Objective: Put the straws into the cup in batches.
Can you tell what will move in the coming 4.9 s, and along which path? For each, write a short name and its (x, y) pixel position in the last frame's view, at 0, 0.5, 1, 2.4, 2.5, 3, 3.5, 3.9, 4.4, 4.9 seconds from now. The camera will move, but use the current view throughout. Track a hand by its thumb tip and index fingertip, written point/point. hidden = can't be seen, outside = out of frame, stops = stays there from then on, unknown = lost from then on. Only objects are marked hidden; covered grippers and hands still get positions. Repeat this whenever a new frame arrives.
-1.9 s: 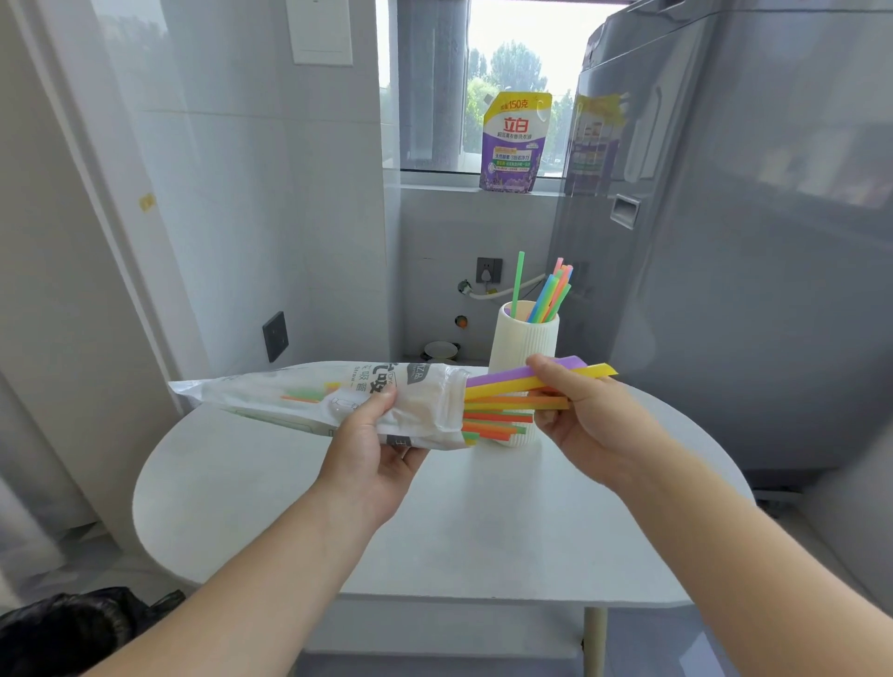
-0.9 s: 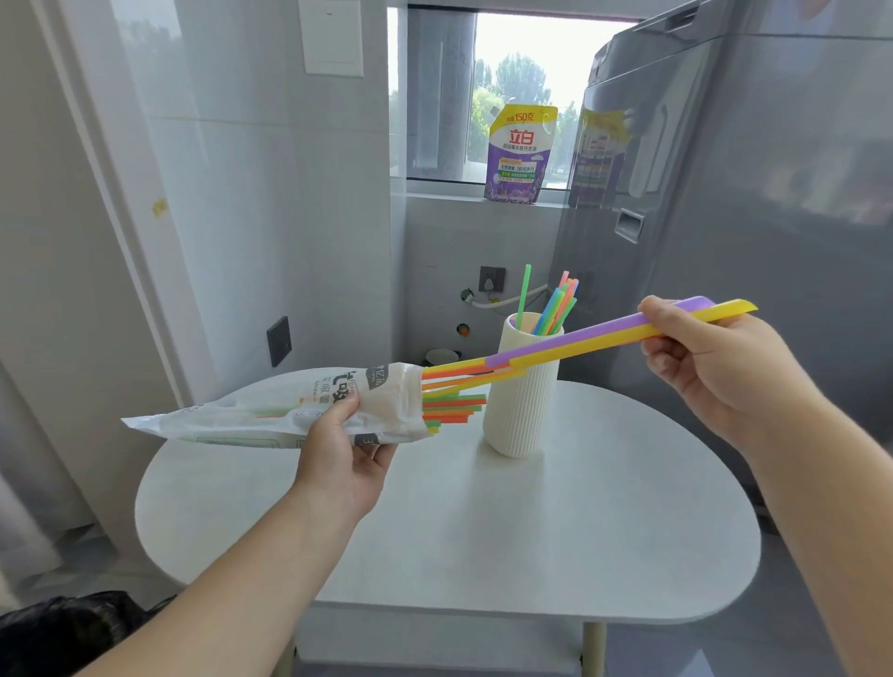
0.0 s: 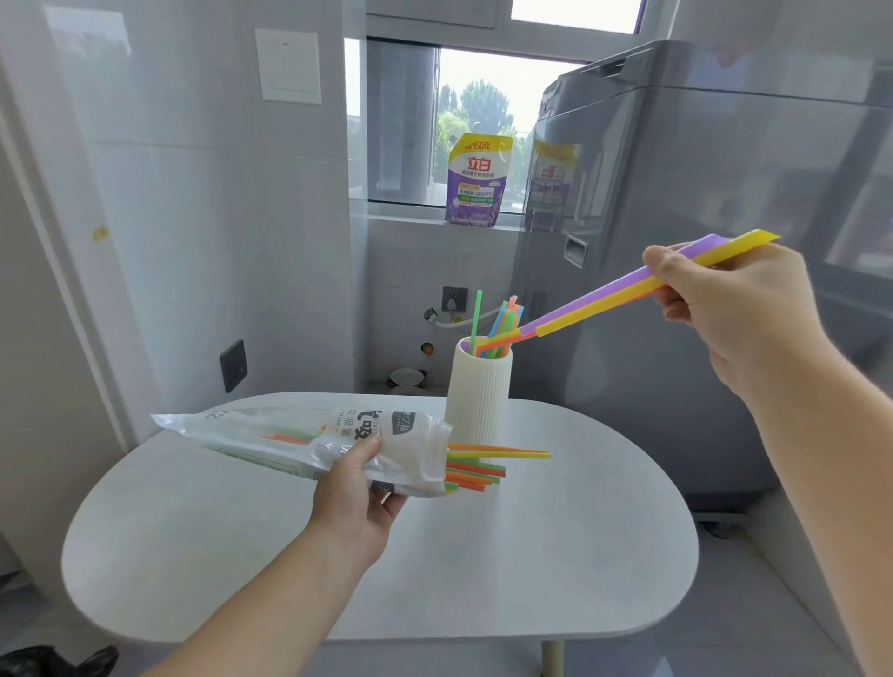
clear plastic straw bag: (321, 442) (311, 444) (308, 441) (289, 428) (287, 428) (276, 431) (284, 431) (281, 431) (291, 435) (298, 431)
bunch of purple, yellow and orange straws: (625, 290) (554, 284) (501, 304) hidden hidden hidden hidden hidden hidden hidden
bunch of orange, yellow and green straws: hidden hidden hidden (443, 454) (447, 453) (450, 449) (456, 461) (457, 447) (473, 423) (479, 415)
left hand: (387, 435)/(382, 427) (377, 434)/(373, 423) (376, 432)/(372, 422) (364, 421)/(358, 410) (362, 420)/(357, 409) (354, 420)/(349, 410) (361, 420)/(351, 409) (359, 423)/(353, 411) (368, 425)/(362, 412) (374, 423)/(371, 412)
right hand: (653, 243)/(656, 263) (555, 239)/(573, 252) (478, 287)/(508, 282) (457, 453)/(454, 458) (466, 449)/(461, 451) (488, 455)/(484, 449) (477, 461)/(475, 463) (486, 465)/(485, 458) (530, 396)/(526, 408) (513, 391)/(497, 398)

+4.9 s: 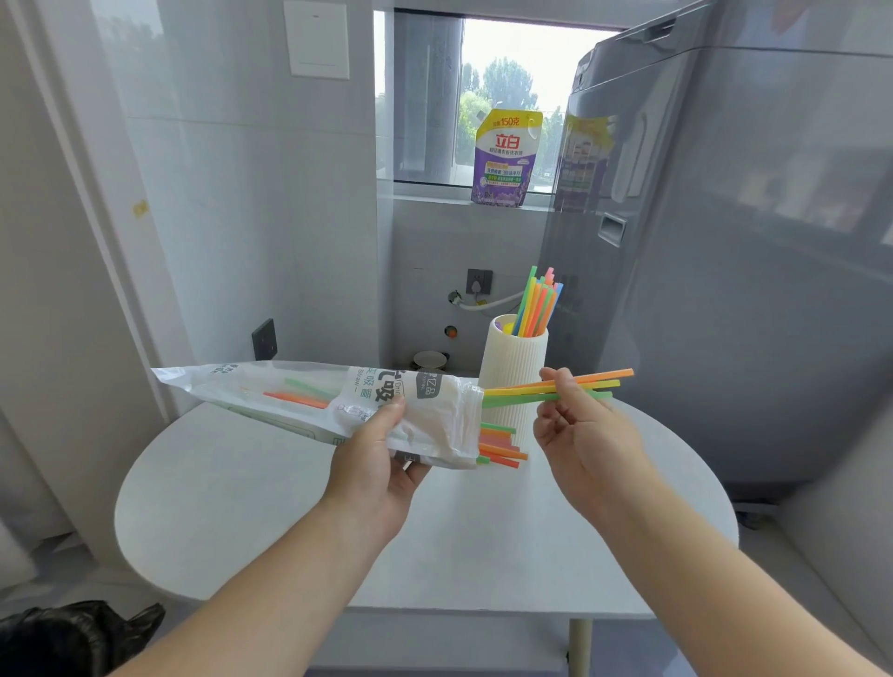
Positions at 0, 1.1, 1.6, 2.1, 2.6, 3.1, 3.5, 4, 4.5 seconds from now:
clear plastic straw bag: (335, 405) (317, 409) (327, 408) (333, 407) (333, 408) (339, 408) stops
bunch of orange, yellow and green straws: (516, 392) (673, 277) (669, 218) (628, 232) (631, 241) (541, 250) (529, 277) hidden hidden
left hand: (411, 398)/(406, 388) (384, 394)/(380, 384) (397, 397)/(390, 386) (400, 399)/(395, 389) (400, 400)/(394, 390) (405, 401)/(395, 389) stops
right hand: (553, 368)/(535, 376) (737, 227)/(717, 247) (715, 153)/(689, 179) (657, 174)/(642, 199) (666, 184)/(655, 208) (530, 221)/(540, 239) (510, 251)/(549, 221) (524, 186)/(573, 144) (504, 256)/(517, 277)

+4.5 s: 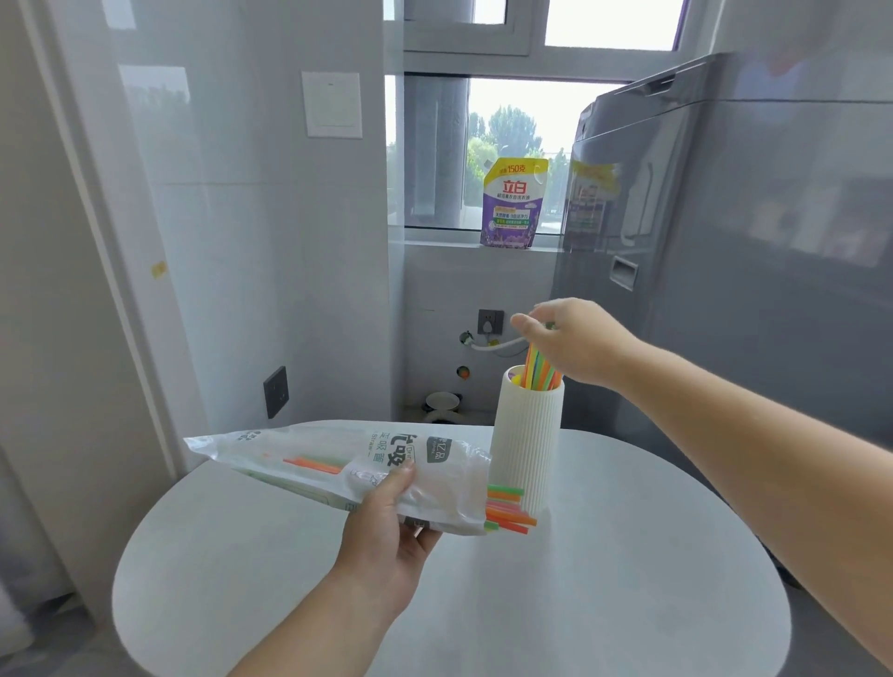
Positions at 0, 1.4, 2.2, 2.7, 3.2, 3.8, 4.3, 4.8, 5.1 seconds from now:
clear plastic straw bag: (354, 472) (335, 463) (352, 475) (327, 471) (337, 471) (343, 469) (352, 470) (351, 472) (341, 468)
bunch of green, orange and pink straws: hidden (497, 494) (522, 455) (611, 373) (656, 286) (573, 307) (545, 339) hidden hidden
left hand: (421, 464)/(410, 449) (409, 454)/(406, 445) (424, 467)/(418, 452) (398, 457)/(393, 448) (406, 458)/(398, 444) (416, 462)/(408, 447) stops
right hand: (516, 310)/(530, 329) (515, 477)/(514, 504) (555, 426)/(537, 442) (666, 318)/(648, 343) (694, 223)/(683, 249) (570, 268)/(575, 288) (512, 320)/(540, 264) (518, 342)/(518, 314) (552, 340)/(545, 356)

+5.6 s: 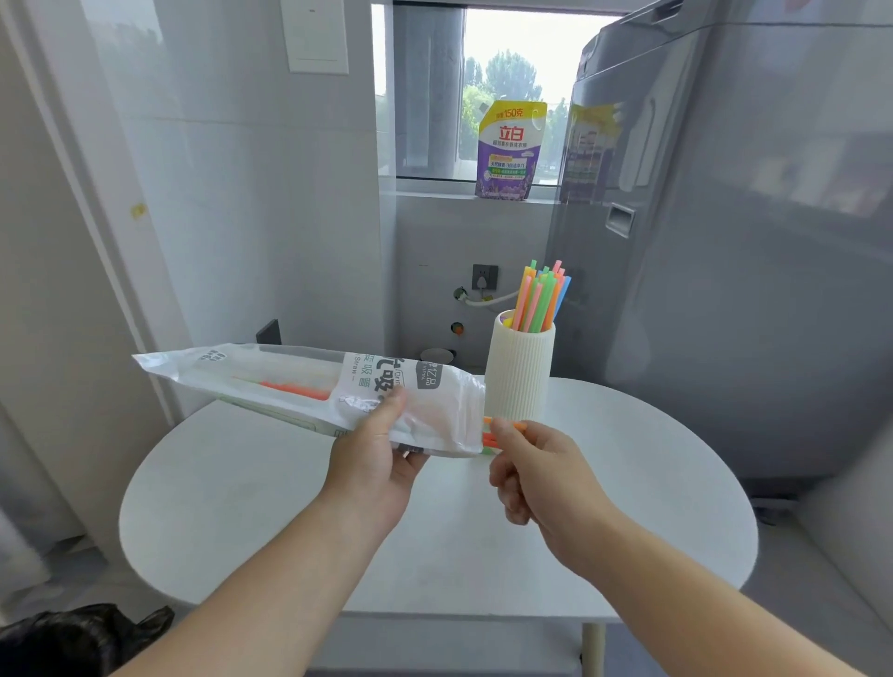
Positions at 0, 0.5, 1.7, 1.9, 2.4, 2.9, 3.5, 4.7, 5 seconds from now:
clear plastic straw bag: (331, 394) (333, 398) (349, 406) (352, 408) (320, 410) (324, 409) (332, 409) (340, 379) (337, 364)
bunch of orange and red straws: (491, 431) (497, 419) (521, 403) (521, 397) (571, 354) (658, 233) (586, 245) hidden hidden
left hand: (411, 385)/(406, 375) (411, 389)/(405, 379) (421, 393)/(418, 382) (423, 396)/(418, 385) (391, 392)/(391, 383) (394, 397)/(390, 385) (402, 398)/(397, 385) (418, 385)/(410, 368) (428, 385)/(415, 356)
right hand: (497, 424)/(487, 449) (520, 415)/(512, 431) (533, 390)/(524, 385) (539, 382)/(526, 376) (611, 319)/(592, 335) (672, 197)/(665, 209) (576, 222)/(584, 243) (532, 413)/(492, 445) (494, 444)/(493, 457)

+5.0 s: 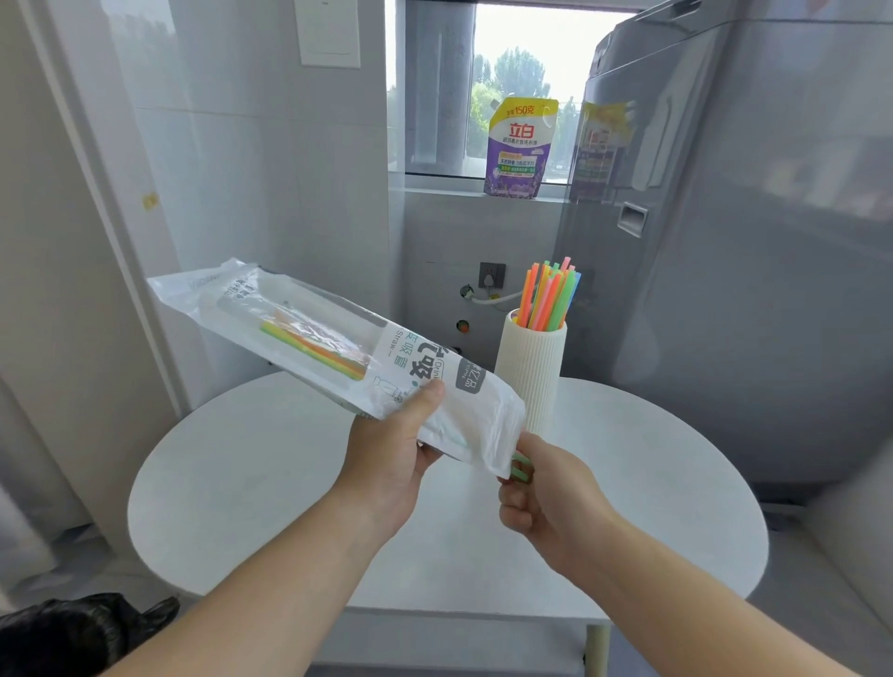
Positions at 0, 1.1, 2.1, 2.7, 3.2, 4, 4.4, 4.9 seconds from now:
clear plastic straw bag: (349, 359) (339, 393) (352, 396) (361, 403) (348, 402) (322, 406) (332, 406) (339, 405)
bunch of pink and green straws: (519, 468) (509, 431) (516, 422) (530, 403) (546, 379) (698, 270) (712, 218) (598, 233)
bunch of yellow and orange straws: hidden hidden (507, 447) (518, 432) (506, 415) (474, 421) (481, 429) (493, 434)
left hand: (440, 382)/(426, 353) (418, 390)/(410, 376) (424, 393)/(418, 377) (437, 396)/(433, 384) (425, 391)/(423, 382) (398, 394)/(393, 383) (403, 395)/(399, 382) (410, 397)/(408, 386)
right hand: (505, 443)/(504, 455) (537, 409)/(524, 437) (549, 412)/(544, 426) (551, 385)/(544, 395) (599, 351)/(575, 361) (762, 222)/(746, 241) (748, 154)/(743, 175) (597, 193)/(599, 204)

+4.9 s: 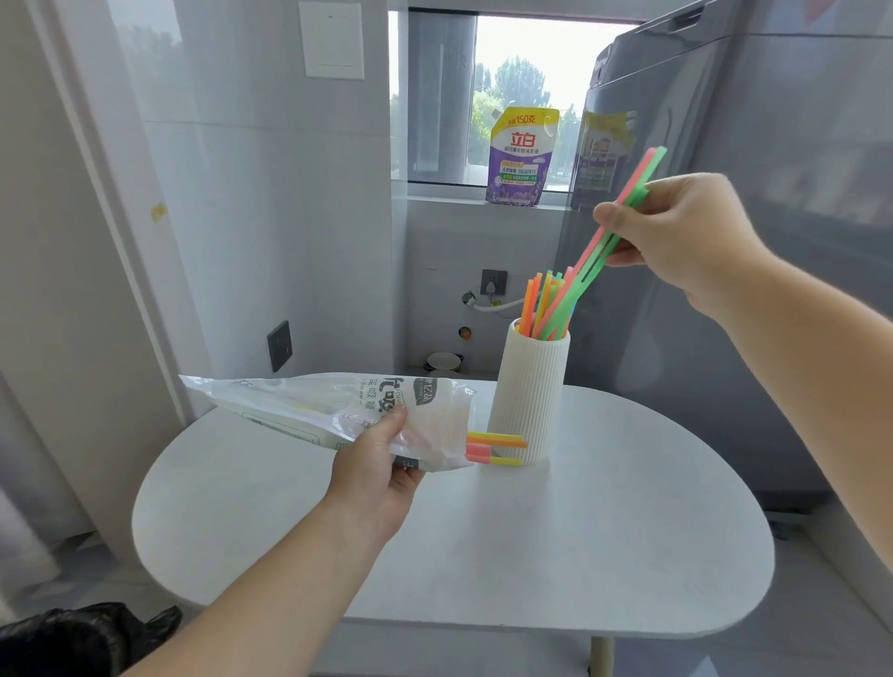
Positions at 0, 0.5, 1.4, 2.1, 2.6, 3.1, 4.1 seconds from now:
bunch of pink and green straws: (600, 244) (558, 282) hidden hidden hidden hidden hidden
bunch of yellow and orange straws: (497, 444) (496, 444) (490, 444) (500, 436) (514, 423) (525, 421) (544, 406)
right hand: (599, 205)/(601, 216) (534, 263)/(569, 220) (510, 418)/(499, 449) (516, 437)/(509, 436) (565, 408)/(568, 412) (534, 406)/(519, 404) (532, 397)/(520, 384)

